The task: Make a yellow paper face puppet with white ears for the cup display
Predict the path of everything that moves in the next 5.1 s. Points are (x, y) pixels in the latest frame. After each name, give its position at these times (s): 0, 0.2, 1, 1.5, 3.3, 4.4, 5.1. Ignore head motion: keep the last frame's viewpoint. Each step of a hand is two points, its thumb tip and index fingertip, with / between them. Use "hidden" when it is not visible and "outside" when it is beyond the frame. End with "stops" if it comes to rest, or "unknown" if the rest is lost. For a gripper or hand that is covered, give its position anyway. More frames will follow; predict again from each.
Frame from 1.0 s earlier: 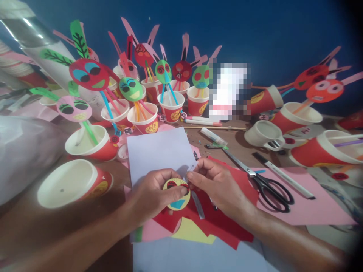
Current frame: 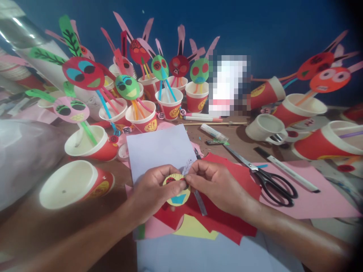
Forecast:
yellow paper face: (176, 190) (177, 187) (171, 171) (180, 188) hidden (165, 180) (165, 180)
white paper ear: (188, 167) (189, 165) (201, 149) (197, 153) stops
white glue stick: (214, 134) (214, 134) (214, 134) (214, 134) (161, 173) (173, 179) (173, 177)
left hand: (185, 181)/(181, 184) (176, 173)/(181, 179) (164, 176)/(174, 178) (180, 202)/(185, 197) (173, 190)/(179, 173) (165, 195)/(167, 192) (163, 194)/(165, 191)
right hand: (187, 176)/(192, 184) (188, 173)/(194, 182) (214, 149)/(213, 151) (218, 151)/(213, 153) (172, 183)/(167, 180) (192, 167)/(193, 181) (186, 173)/(194, 181)

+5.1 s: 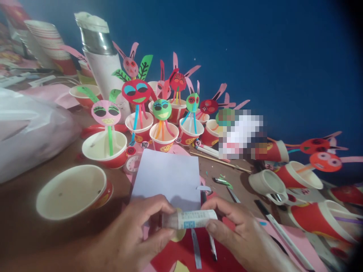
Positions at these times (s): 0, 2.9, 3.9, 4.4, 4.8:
yellow paper face: (177, 229) (177, 220) stops
white glue stick: (193, 219) (222, 210) (199, 224) (198, 233) (193, 250)
left hand: (172, 232)/(173, 228) (170, 239)/(181, 236) (170, 235)/(179, 230) (168, 238)/(177, 234) (168, 240)/(172, 240)
right hand: (206, 219)/(206, 226) (226, 203)/(217, 200) (193, 232)/(188, 216) (193, 240)/(185, 220) (187, 262)/(179, 234)

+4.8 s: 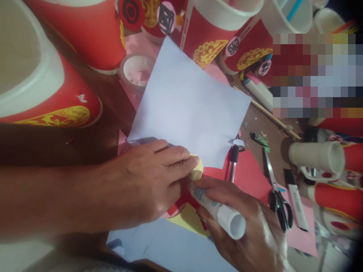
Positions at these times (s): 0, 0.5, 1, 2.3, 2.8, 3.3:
yellow paper face: (195, 169) (194, 170) (192, 171) (193, 170) (194, 174) (203, 194)
white glue stick: (217, 209) (219, 204) (228, 186) (277, 174) (283, 165) (269, 164)
left hand: (180, 188)/(182, 184) (182, 189)/(185, 185) (183, 186)/(187, 185) (179, 185)/(179, 187) (178, 173)/(192, 183) (168, 174)/(199, 170)
right hand: (200, 211)/(203, 191) (207, 205)/(208, 182) (211, 190)/(213, 173) (285, 174)/(273, 165) (308, 162)/(290, 154) (277, 181)/(265, 155)

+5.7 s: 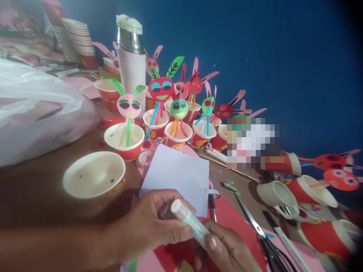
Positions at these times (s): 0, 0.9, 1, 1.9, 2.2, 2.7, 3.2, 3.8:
yellow paper face: (186, 230) (186, 230) (186, 230) (186, 230) (186, 230) (186, 230) (187, 223) (187, 222)
white glue stick: hidden hidden (201, 217) (205, 213) (205, 220) (228, 179) stops
clear glue stick cap: (166, 212) (169, 212) (171, 207) (188, 204) (190, 211) (218, 168) (223, 171) (223, 171)
left hand: (198, 232)/(191, 220) (199, 232)/(195, 220) (196, 221)/(196, 206) (199, 193)/(203, 183) (202, 202)/(212, 191) (188, 207)/(198, 199) (182, 236)/(185, 237) (182, 228)/(180, 236)

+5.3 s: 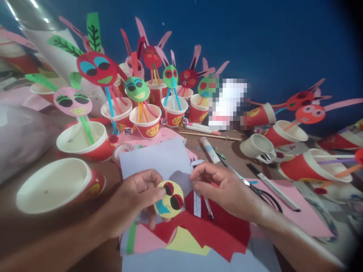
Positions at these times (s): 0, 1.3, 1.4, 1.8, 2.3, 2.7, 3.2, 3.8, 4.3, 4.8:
yellow paper face: (169, 199) (181, 220) (181, 220) (181, 221) (179, 217) (179, 211) (181, 222) (178, 219) (178, 220) (176, 222)
white paper ear: (197, 201) (189, 190) (189, 190) (188, 192) (181, 188) (179, 184) (176, 192) stops
left hand: (170, 188)/(162, 194) (183, 208)/(179, 202) (184, 209)/(181, 201) (185, 207)/(181, 208) (183, 200)/(175, 207) (181, 195)/(174, 201) (175, 195)/(171, 208) (175, 193)/(169, 202) (175, 192)/(169, 204) (177, 204)/(169, 207)
right hand: (193, 186)/(193, 185) (192, 183)/(187, 173) (191, 184)/(186, 174) (190, 184)/(186, 174) (193, 175)/(188, 167) (180, 194)/(184, 200) (181, 202)/(185, 210) (179, 200)/(179, 206) (180, 199)/(183, 209) (178, 199)/(185, 212)

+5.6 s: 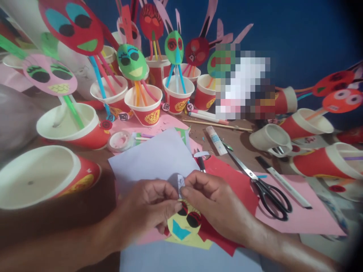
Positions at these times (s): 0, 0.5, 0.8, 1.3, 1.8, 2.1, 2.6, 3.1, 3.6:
yellow paper face: (184, 221) (185, 218) (185, 219) (183, 217) (183, 218) (180, 219) (178, 194) stops
white paper ear: (181, 186) (183, 184) (183, 183) (180, 185) (181, 187) (178, 185) (165, 169) stops
left hand: (183, 203)/(175, 207) (183, 203)/(177, 202) (183, 204)/(177, 203) (182, 201)/(175, 203) (181, 201)/(174, 206) (179, 200)/(172, 205) (170, 181)/(165, 191) (174, 184)/(168, 191) (175, 186)/(167, 190)
right hand: (182, 189)/(188, 200) (184, 186)/(189, 196) (183, 186)/(189, 196) (182, 188)/(186, 201) (184, 197)/(192, 209) (182, 197)/(191, 210) (182, 193)/(182, 199) (184, 191)/(186, 199) (185, 191)/(188, 199)

